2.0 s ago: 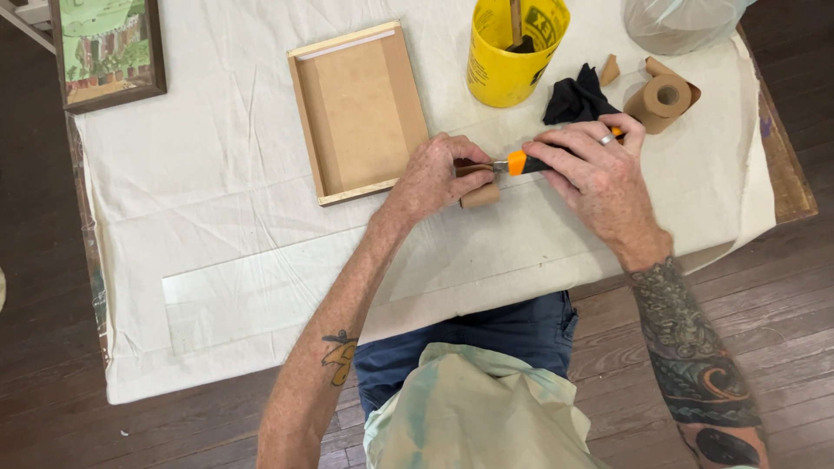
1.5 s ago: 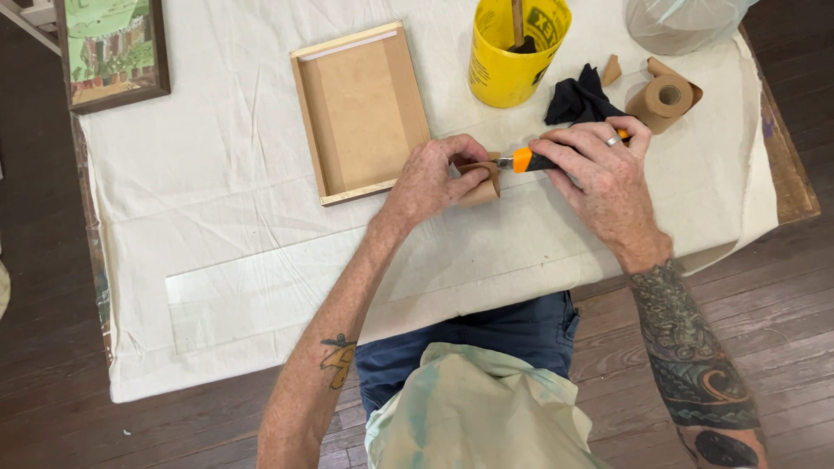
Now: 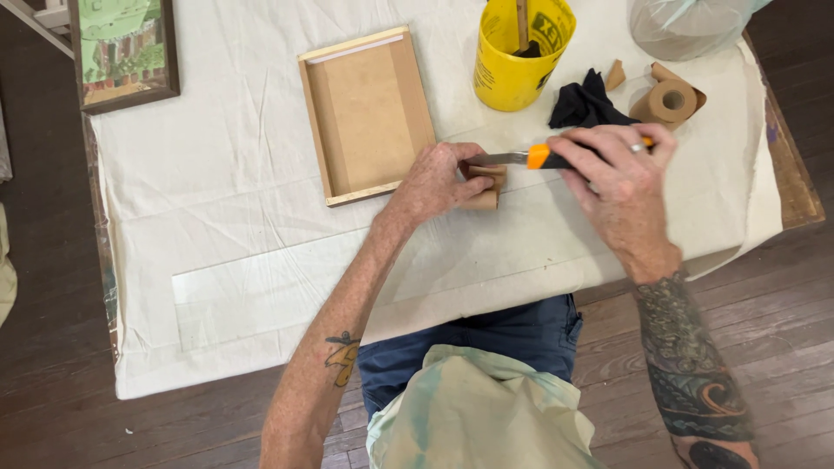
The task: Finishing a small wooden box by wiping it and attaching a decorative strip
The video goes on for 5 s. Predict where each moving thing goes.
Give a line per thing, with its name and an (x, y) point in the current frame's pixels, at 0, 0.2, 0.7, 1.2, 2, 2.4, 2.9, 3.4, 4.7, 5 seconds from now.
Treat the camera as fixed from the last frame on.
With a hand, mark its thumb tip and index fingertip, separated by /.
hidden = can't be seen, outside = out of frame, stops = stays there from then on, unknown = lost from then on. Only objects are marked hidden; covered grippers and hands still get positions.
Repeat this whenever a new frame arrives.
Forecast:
black and orange utility knife: (568, 155) (642, 147) (738, 148) (729, 164) stops
brown paper tape strip: (480, 198) (483, 195) (471, 176) (748, 247) (800, 236) (789, 244) (783, 243) (785, 219) (752, 187) (750, 183)
small coil of brown paper tape: (487, 173) (486, 170) (486, 151) stops
left hand: (492, 182)/(493, 172) (490, 179)/(498, 167) (477, 155)/(483, 148) (756, 230)/(763, 217) (803, 217)/(803, 218) (792, 230)/(801, 231) (781, 245)/(806, 217) (792, 213)/(801, 177) (756, 150)/(776, 132) (759, 139)/(777, 125)
right hand: (560, 168)/(554, 141) (630, 155)/(648, 122) (722, 144)/(756, 125) (749, 255)/(782, 228) (804, 248)/(802, 237) (784, 255)/(793, 251) (761, 273)/(778, 260) (759, 247)/(784, 246) (741, 227)/(743, 224) (740, 228)/(743, 225)

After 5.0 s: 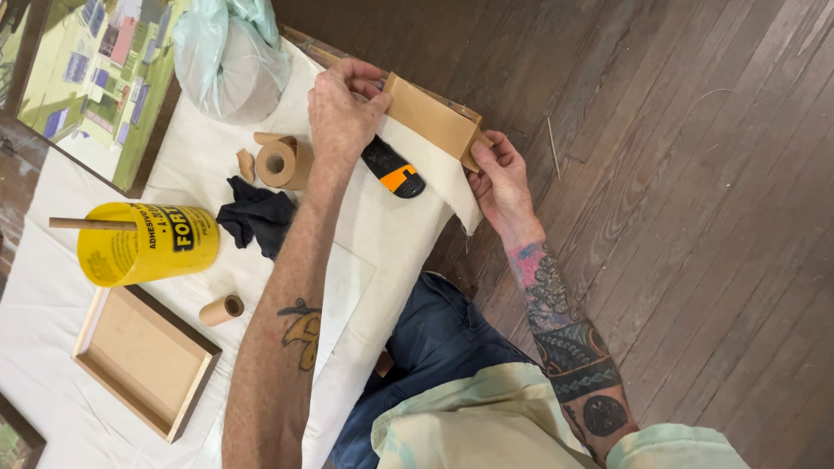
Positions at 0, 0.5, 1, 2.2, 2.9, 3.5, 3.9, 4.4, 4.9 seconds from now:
brown paper tape strip: (433, 119) (424, 114) (421, 118) (487, 168) (532, 215) (261, 416) (231, 432) stops
yellow plastic cup: (149, 242) (149, 242) (149, 242) (149, 242) (149, 242) (149, 242) (149, 242) (115, 239) (142, 240)
left hand: (384, 100)/(382, 79) (367, 93)/(362, 68) (372, 98)/(370, 80) (465, 162)/(474, 142) (487, 240)/(485, 233) outside outside (163, 255)/(61, 246) (207, 249)/(83, 240)
right hand: (476, 145)/(483, 135) (469, 134)/(480, 119) (470, 143)/(476, 131) (513, 184)/(516, 191) (572, 224)/(576, 219) (232, 425)/(226, 423) (210, 398)/(198, 403) (98, 230)/(100, 204) (87, 244)/(88, 228)

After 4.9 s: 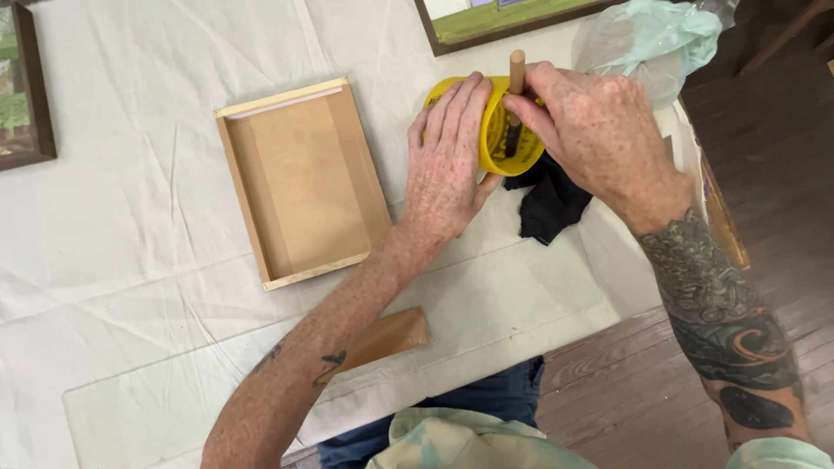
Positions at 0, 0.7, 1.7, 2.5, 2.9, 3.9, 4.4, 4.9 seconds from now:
yellow plastic cup: (495, 126) (489, 103) (475, 143) stops
foam brush with wooden handle: (515, 104) (644, 37) (395, 332) (417, 344) (491, 329) (375, 346) (508, 310) (509, 309)
left hand: (497, 174)/(483, 85) (512, 160)/(432, 66) (313, 376)/(324, 374) (321, 374)/(323, 374) (320, 381)/(319, 381) (322, 377)/(317, 377) (313, 381)/(311, 382) (314, 381)/(309, 380)
right hand: (510, 101)/(537, 94) (674, 18)/(674, 29) (400, 334)/(404, 321) (413, 347)/(419, 338) (488, 330)/(494, 322) (372, 357)/(377, 351) (491, 311)/(500, 302) (505, 311)/(512, 302)

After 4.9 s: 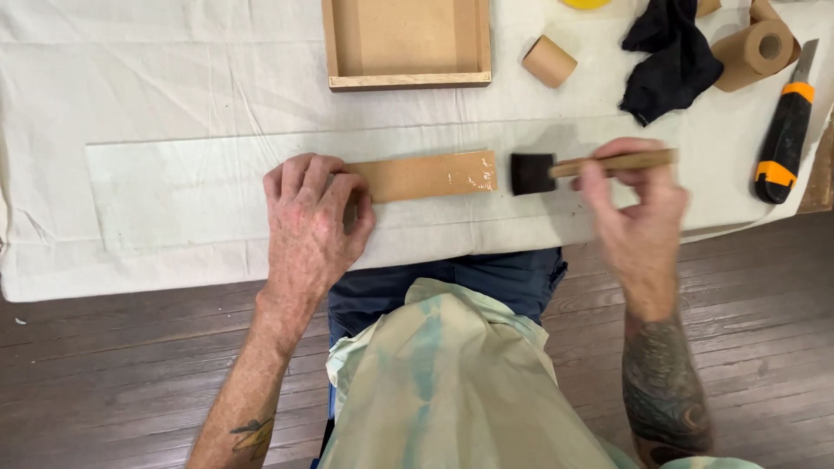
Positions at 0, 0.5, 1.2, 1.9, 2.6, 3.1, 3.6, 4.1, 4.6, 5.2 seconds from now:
brown paper tape strip: (420, 176) (420, 178) (409, 190) (418, 178) (425, 180) (413, 177) (425, 162) (403, 162) (413, 116) (420, 60)
small coil of brown paper tape: (549, 61) (549, 61) (549, 61) (549, 61) (549, 61) (558, 69) (614, 71) stops
foam brush with wooden handle: (589, 165) (533, 122) (334, 162) (393, 138) outside outside outside outside outside hidden
left hand: (359, 195)/(356, 189) (499, 250)/(463, 202) (510, 240)/(469, 191) (510, 242)/(462, 178) (455, 215)/(462, 183) (440, 210)/(446, 176) (447, 192)/(452, 146) (354, 174)/(301, 87) (342, 167)/(303, 88) (349, 53)/outside
right hand: (589, 162)/(602, 152) (495, 130)/(501, 119) (312, 188)/(315, 167) (359, 170)/(376, 158) outside (551, 88)/(572, 40) (526, 162)/(531, 132) (463, 163)/(477, 136) (480, 88)/(499, 78) (483, 65)/(500, 65)

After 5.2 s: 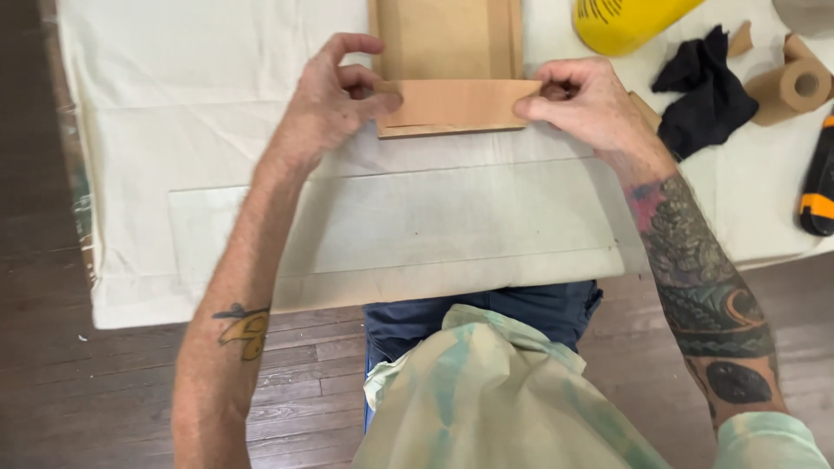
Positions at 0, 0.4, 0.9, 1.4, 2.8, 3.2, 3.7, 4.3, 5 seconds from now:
left hand: (392, 102)/(382, 56) (389, 110)/(384, 61) (393, 116)/(384, 63) (395, 115)/(386, 70) (393, 113)/(392, 65) (393, 115)/(393, 65) (388, 124)/(393, 66) (387, 125)/(393, 68) (386, 130)/(393, 70)
right hand: (515, 106)/(532, 106) (507, 110)/(514, 100) (517, 113)/(520, 95) (515, 116)/(526, 103) (525, 105)/(539, 80) (520, 123)/(542, 85) (520, 122)/(545, 88) stops

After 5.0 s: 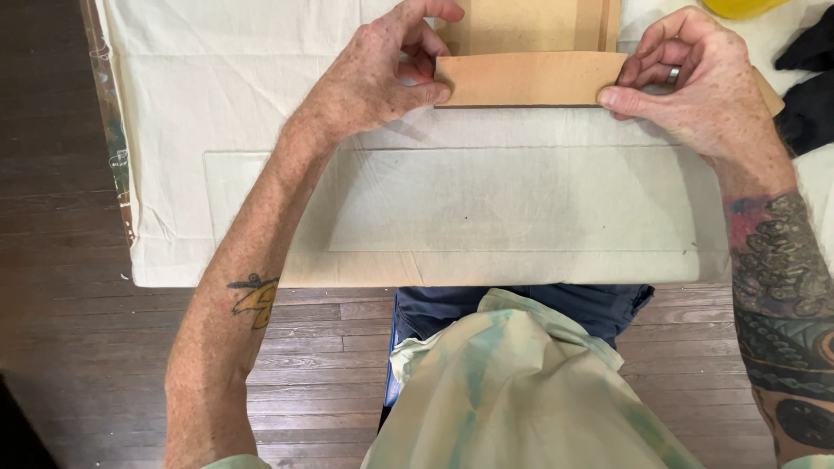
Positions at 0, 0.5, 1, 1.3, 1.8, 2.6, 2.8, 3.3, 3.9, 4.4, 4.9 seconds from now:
left hand: (443, 96)/(461, 23) (444, 93)/(464, 21) (446, 91)/(461, 21) (445, 91)/(462, 21) (443, 93)/(463, 25) (474, 150)/(453, 93) (429, 112)/(440, 95) (424, 103)/(436, 97) (460, 116)/(443, 98) (462, 110)/(438, 57) outside
right hand: (601, 98)/(644, 56) (608, 93)/(643, 53) (605, 90)/(646, 50) (603, 95)/(644, 50) (607, 94)/(649, 52) (493, 151)/(474, 125) (492, 139)/(490, 117) (497, 137)/(490, 120) (636, 154)/(648, 111) (610, 120)/(622, 63) outside

